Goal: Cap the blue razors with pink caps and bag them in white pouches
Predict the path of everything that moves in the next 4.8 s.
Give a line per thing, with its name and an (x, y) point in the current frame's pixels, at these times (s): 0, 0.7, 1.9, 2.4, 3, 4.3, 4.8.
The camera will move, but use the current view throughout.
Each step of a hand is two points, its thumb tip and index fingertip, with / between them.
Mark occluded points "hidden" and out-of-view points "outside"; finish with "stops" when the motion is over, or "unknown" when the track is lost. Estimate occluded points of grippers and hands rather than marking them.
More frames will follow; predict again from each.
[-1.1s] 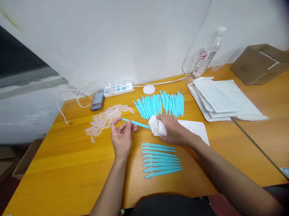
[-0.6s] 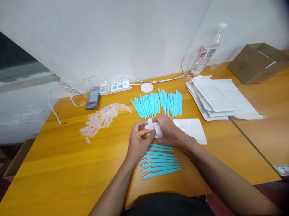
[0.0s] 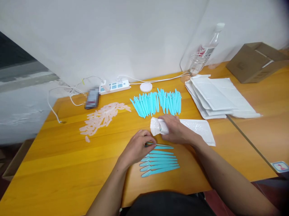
blue razor: (158, 145) (148, 128) hidden hidden hidden hidden hidden
blue razor: (160, 148) (160, 148) (155, 144) (144, 144) (123, 132) hidden hidden
blue razor: (157, 152) (157, 152) (157, 152) (157, 152) (157, 152) (156, 151) (127, 125)
left hand: (156, 145)/(157, 146) (139, 126)/(138, 124) (152, 145)/(153, 145) (152, 146)/(153, 143) (130, 128)/(130, 122) (153, 150)/(151, 155) (127, 125)/(122, 115)
right hand: (163, 133)/(158, 123) (159, 137)/(153, 124) (157, 134)/(154, 115) (157, 133)/(154, 114) (157, 131)/(156, 112) (156, 140)/(150, 118) (156, 137)/(152, 116)

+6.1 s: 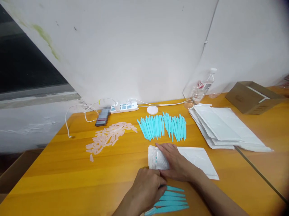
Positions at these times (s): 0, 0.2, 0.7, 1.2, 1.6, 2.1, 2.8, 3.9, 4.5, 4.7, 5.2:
blue razor: (169, 188) (171, 188) (145, 158) (153, 152) hidden hidden hidden hidden hidden hidden hidden
blue razor: (168, 194) (168, 194) (168, 194) (168, 194) (168, 194) (169, 188) (156, 161) hidden hidden hidden hidden
blue razor: (167, 199) (167, 199) (167, 199) (167, 199) (167, 199) (167, 199) (167, 199) (128, 152) (153, 156) (156, 159) hidden
left hand: (163, 188)/(163, 194) (163, 184)/(163, 190) (141, 160)/(140, 146) (142, 148)/(139, 146) (157, 169)/(158, 173) (160, 186)/(163, 187) (154, 160)/(158, 159) (127, 153)/(117, 144) (149, 157)/(151, 159) (153, 160)/(155, 165) (168, 203)/(169, 200)

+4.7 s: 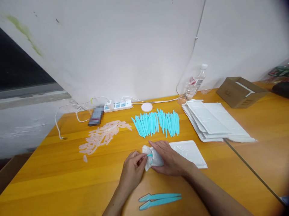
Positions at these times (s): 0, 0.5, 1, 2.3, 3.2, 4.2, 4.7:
white padded pouch: (178, 152) (177, 152) (177, 152) (178, 152) (155, 157) (213, 109) (206, 115)
blue razor: (160, 196) (165, 195) (135, 164) hidden hidden hidden hidden
blue razor: (160, 202) (160, 202) (160, 202) (129, 158) hidden hidden hidden
left hand: (147, 157)/(149, 161) (162, 196)/(163, 193) (133, 166)/(129, 153) (124, 158)/(115, 148) (158, 176)/(141, 145) (158, 178)/(161, 160) (138, 155)/(139, 153)
right hand: (154, 167)/(148, 143) (153, 170)/(146, 145) (152, 170)/(146, 144) (155, 174)/(148, 142) (145, 178)/(165, 123) (217, 110)/(219, 112) (190, 122)/(193, 124)

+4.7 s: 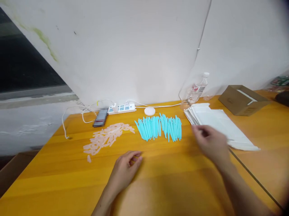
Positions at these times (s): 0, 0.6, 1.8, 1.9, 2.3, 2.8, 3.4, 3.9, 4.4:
blue razor: hidden (143, 129) (153, 158) (153, 158) (154, 154) (154, 151) (155, 151) (154, 154) (156, 161)
translucent pink cap: hidden (127, 132) hidden hidden (132, 151) (135, 151) (136, 152) (143, 157) (144, 163)
left hand: (141, 158)/(141, 155) (128, 138)/(131, 133) (135, 156)/(138, 153) (135, 156)/(138, 155) (132, 150)/(131, 148) (133, 150)/(133, 153) (135, 150)/(135, 156) (145, 156)/(146, 161) (148, 164)/(148, 162)
right hand: (193, 127)/(195, 130) (142, 133)/(145, 133) (155, 157)/(156, 163) (156, 157)/(157, 163) (157, 152)/(158, 158) (158, 149)/(158, 155) (159, 149)/(159, 154) (157, 152)/(158, 156) (166, 132)/(169, 136)

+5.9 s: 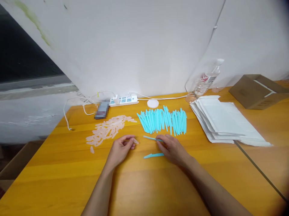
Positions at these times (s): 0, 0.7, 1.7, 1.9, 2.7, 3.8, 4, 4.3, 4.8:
blue razor: (158, 155) (158, 155) (161, 157) (165, 165) (163, 182) stops
blue razor: (156, 139) (154, 142) (162, 153) (165, 162) (164, 178) stops
blue razor: hidden hidden (174, 126) (174, 127) (169, 133) (158, 143) stops
translucent pink cap: (136, 142) (141, 142) hidden hidden (149, 178) stops
translucent pink cap: hidden hidden hidden hidden (133, 121) (145, 142) (145, 142) (144, 144) (142, 145)
left hand: (134, 138)/(135, 137) (138, 143)/(138, 141) (155, 162)/(158, 155) (157, 170)/(160, 166) (134, 124)/(136, 124) (145, 141)/(143, 142) (147, 145)/(145, 143) (142, 146)/(143, 144) (142, 144)/(141, 147)
right hand: (159, 142)/(156, 143) (156, 144)/(151, 143) (173, 129)/(174, 130) (173, 126)/(174, 128) (165, 126)/(165, 129) (159, 143)/(161, 149) stops

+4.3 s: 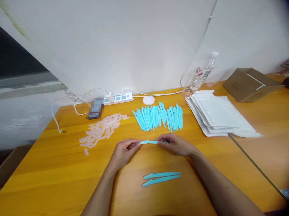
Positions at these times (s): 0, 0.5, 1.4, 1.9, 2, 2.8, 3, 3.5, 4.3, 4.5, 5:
blue razor: (154, 142) (154, 142) (156, 154) (159, 170) stops
blue razor: hidden hidden hidden hidden (164, 118) (154, 138) (153, 145) (154, 142) (155, 159) (158, 166) (160, 166)
translucent pink cap: (140, 143) (139, 144) (145, 159) (145, 171) (145, 171) (145, 171) (145, 171) (145, 171) (145, 171) (145, 171) hidden
translucent pink cap: hidden hidden hidden hidden hidden (126, 118) (125, 120) (136, 142) (145, 160) (145, 166) (146, 166)
left hand: (139, 145)/(140, 143) (138, 143)/(138, 146) (145, 158)/(142, 163) (144, 165)/(144, 168) (141, 155)/(140, 159) (126, 121)/(129, 119) (129, 123)/(130, 125) (134, 143)/(132, 142) (146, 160)/(145, 164) (143, 161)/(141, 166) (153, 167)/(156, 167)
right hand: (157, 143)/(159, 147) (157, 142)/(158, 147) (158, 155)/(160, 158) (163, 144)/(166, 149) (164, 127)/(166, 130) (156, 137)/(158, 141) (154, 144)/(156, 148) (154, 141)/(156, 145) (159, 158)/(161, 162) (160, 160)/(164, 166) (165, 118)/(167, 119)

